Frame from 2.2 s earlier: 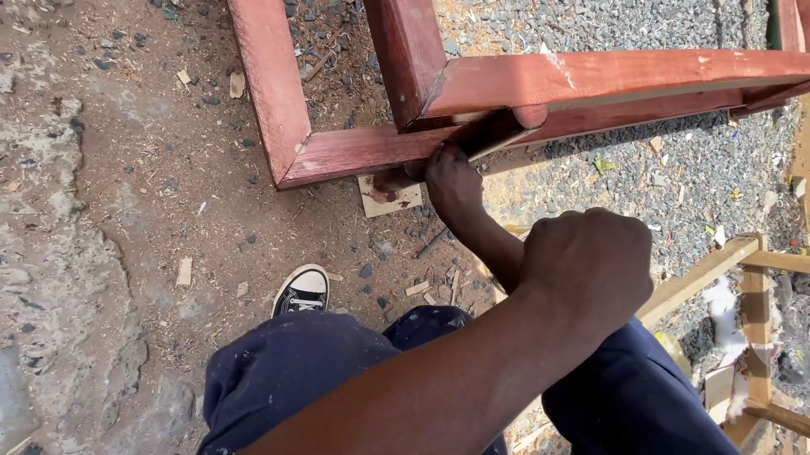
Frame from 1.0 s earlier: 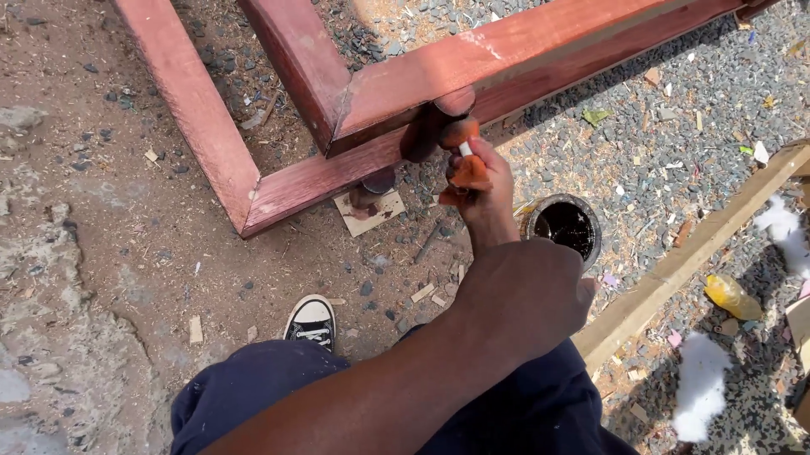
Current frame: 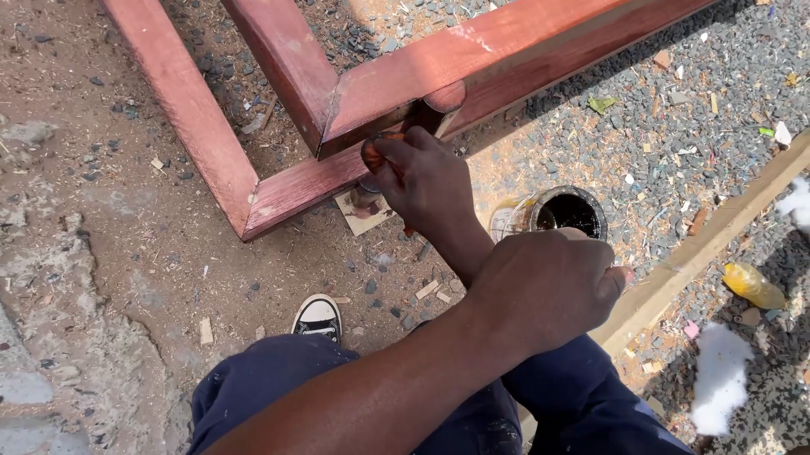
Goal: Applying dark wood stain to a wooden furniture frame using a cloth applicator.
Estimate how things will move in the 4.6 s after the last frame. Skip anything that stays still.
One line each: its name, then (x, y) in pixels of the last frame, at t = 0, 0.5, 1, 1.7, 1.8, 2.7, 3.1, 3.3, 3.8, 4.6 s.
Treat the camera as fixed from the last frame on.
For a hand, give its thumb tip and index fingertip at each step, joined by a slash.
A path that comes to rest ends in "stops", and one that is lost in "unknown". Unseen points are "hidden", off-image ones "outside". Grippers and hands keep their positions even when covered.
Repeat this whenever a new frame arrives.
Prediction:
orange cloth stain applicator: (380, 154) (493, 167) (357, 245) (559, 221) (551, 224) (564, 230) (560, 236) (563, 230) (559, 222) (594, 196)
yellow can of dark stain: (554, 217) (554, 217) (554, 217) (554, 217) (554, 217) (554, 217) (554, 217) (559, 220) (553, 227) (609, 173)
left hand: (623, 275)/(583, 286) (618, 267)/(578, 274) (573, 198)/(530, 231) (578, 241)/(559, 243) (578, 235)/(557, 240) (518, 201)/(513, 205) (528, 208)/(521, 196) (522, 221)/(516, 209) (515, 248)/(507, 234) (580, 206)/(558, 195)
right hand: (377, 162)/(373, 146) (491, 138)/(493, 139) (349, 243)/(354, 255) (561, 215)/(561, 217) (545, 223)/(559, 235) (568, 225)/(580, 230) (558, 226)/(553, 227) (561, 221)/(556, 224) (557, 217)/(564, 222) (596, 186)/(593, 192)

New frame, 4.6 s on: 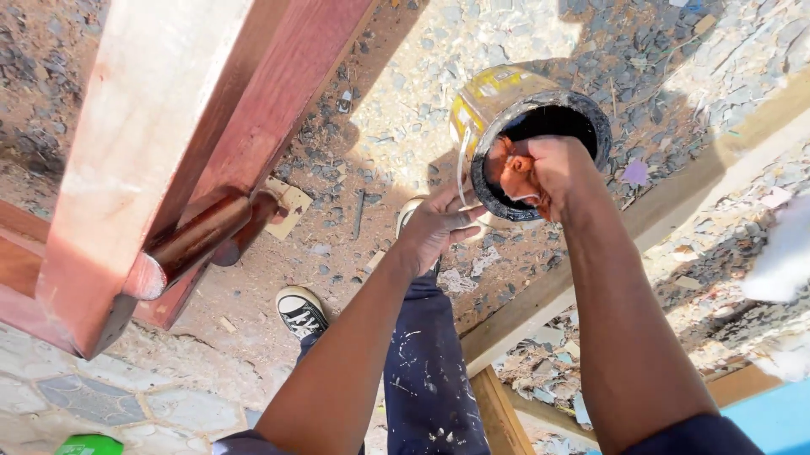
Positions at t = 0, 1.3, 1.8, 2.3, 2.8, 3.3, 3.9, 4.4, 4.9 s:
orange cloth stain applicator: (514, 172) (256, 228) (209, 288) (169, 278) (208, 300) (230, 249) (262, 244) (255, 241) (232, 229)
left hand: (475, 218)/(465, 174) (118, 135)/(119, 253) (107, 135)/(109, 258) (102, 136)/(103, 256) (108, 135)/(99, 255) (111, 137)/(109, 258) (96, 135)/(91, 252) (93, 136)/(92, 255) (23, 120)/(79, 243)
right hand: (519, 154)/(516, 162) (172, 199)/(163, 203) (196, 284)/(195, 272) (175, 298)/(143, 272) (213, 293)/(206, 275) (219, 232)/(221, 218) (276, 225)/(277, 218) (262, 229)/(256, 220) (222, 215)/(220, 210)

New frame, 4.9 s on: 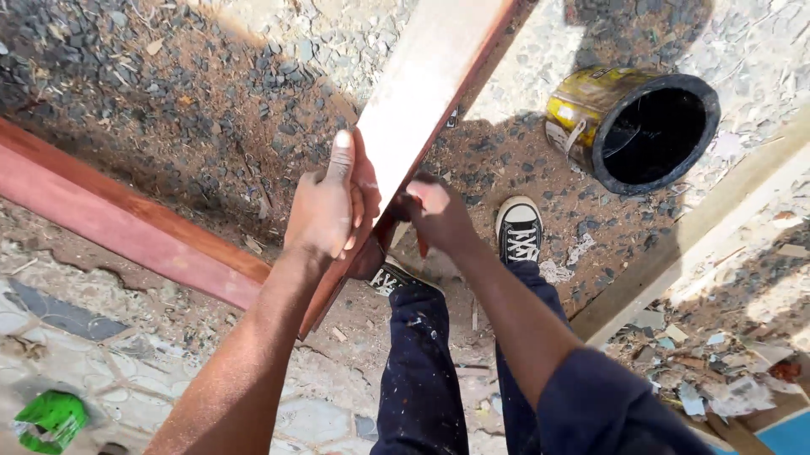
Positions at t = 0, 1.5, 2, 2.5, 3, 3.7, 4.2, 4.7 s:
orange cloth stain applicator: (413, 217) (399, 244) (589, 267) (617, 135) (621, 138) (641, 152) (657, 158) (633, 175)
left hand: (345, 130)/(365, 217) (240, 206)/(296, 265) (451, 343)/(471, 366) (581, 262)/(571, 228) (588, 255)/(573, 232) (594, 270)/(578, 246) (591, 285)/(574, 267) (553, 295)/(541, 279)
right hand: (407, 206)/(400, 204) (391, 263)/(385, 255) (579, 261)/(594, 234) (626, 121)/(629, 122) (620, 122)/(624, 124) (635, 150)/(651, 147) (662, 145)/(670, 146) (642, 154)/(643, 146)

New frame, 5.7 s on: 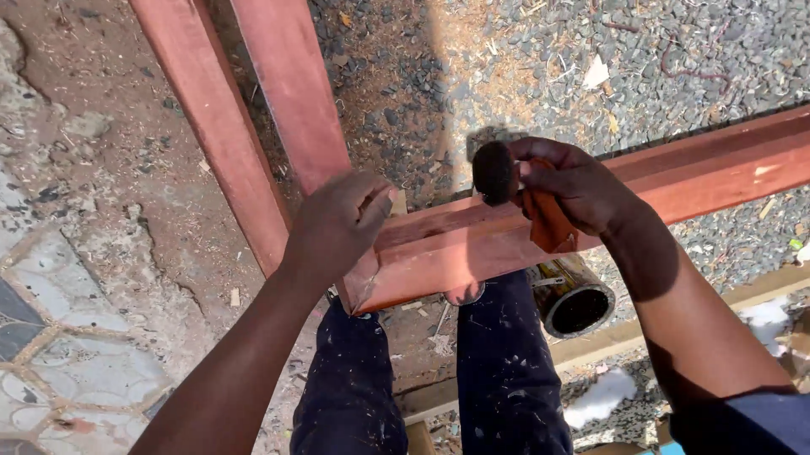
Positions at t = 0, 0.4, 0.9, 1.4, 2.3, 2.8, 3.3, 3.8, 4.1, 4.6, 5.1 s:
orange cloth stain applicator: (521, 190) (464, 202) (441, 212) (452, 210) (447, 244) (462, 236) (454, 227) (508, 206) (570, 217) (476, 303) (455, 374)
left hand: (388, 193)/(386, 204) (363, 89)/(359, 138) (368, 91)/(345, 115) (377, 76)/(355, 111) (419, 123)/(398, 142) (420, 117)/(402, 139) (421, 118)/(401, 141) (412, 128)/(393, 149) (398, 167)/(389, 196) (400, 382)/(417, 380) (364, 373)/(381, 384)
right hand: (518, 172)/(501, 159) (447, 208)/(437, 207) (449, 208)/(433, 219) (426, 217)/(430, 219) (427, 242)/(422, 242) (459, 231)/(448, 225) (446, 212)/(436, 214) (497, 201)/(500, 208) (561, 205)/(558, 184) (488, 291)/(491, 282) (452, 374)/(466, 345)

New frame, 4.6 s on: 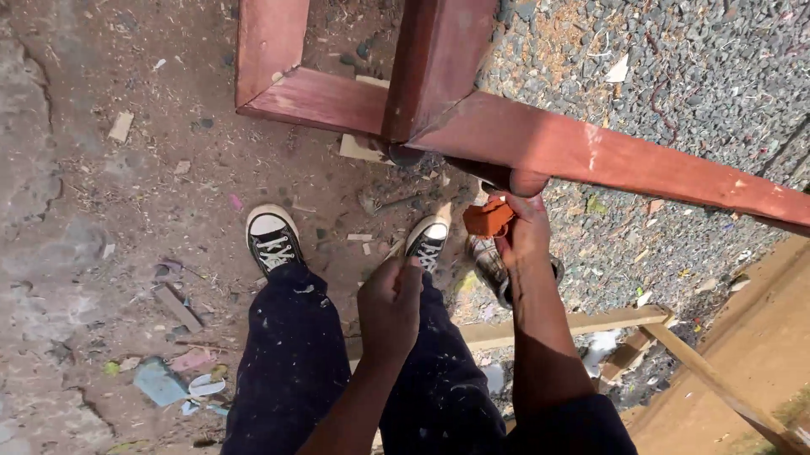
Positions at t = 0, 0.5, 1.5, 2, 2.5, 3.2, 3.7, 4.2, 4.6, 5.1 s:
orange cloth stain applicator: (490, 215) (486, 264) (481, 168) hidden hidden (467, 164) (598, 244) (503, 194) (591, 292) (507, 263)
left hand: (406, 264)/(421, 271) (365, 238)/(384, 258) (312, 267)/(333, 269) (319, 279)/(341, 276) (328, 277)/(349, 276) (343, 272)/(367, 271) (390, 328)/(404, 320) (402, 351)/(406, 348) (458, 332)/(449, 331) (514, 267)/(520, 243)
right hand: (512, 203)/(519, 194) (485, 263)/(519, 228) (466, 136)/(475, 130) (546, 199)/(540, 203) (446, 173)/(456, 173) (449, 177)/(453, 177) (603, 224)/(611, 210) (502, 200)/(505, 178) (602, 291)/(610, 280) (518, 262)/(515, 260)

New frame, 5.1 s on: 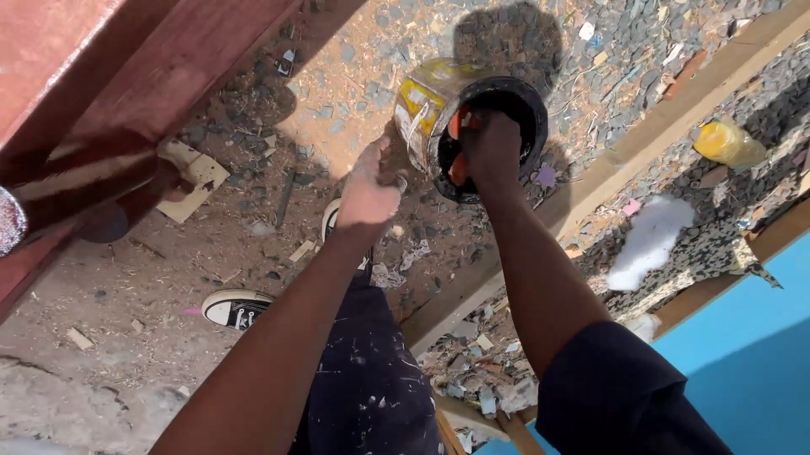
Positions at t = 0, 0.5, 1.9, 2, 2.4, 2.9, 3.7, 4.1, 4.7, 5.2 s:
orange cloth stain applicator: (461, 142) (470, 144) outside outside outside outside outside outside outside outside
yellow can of dark stain: (471, 129) (474, 128) outside outside outside outside outside outside stops
left hand: (400, 187)/(389, 141) (419, 169)/(414, 148) outside outside outside outside outside outside outside outside
right hand: (472, 128)/(470, 126) (479, 129)/(473, 135) outside outside outside outside outside outside outside outside

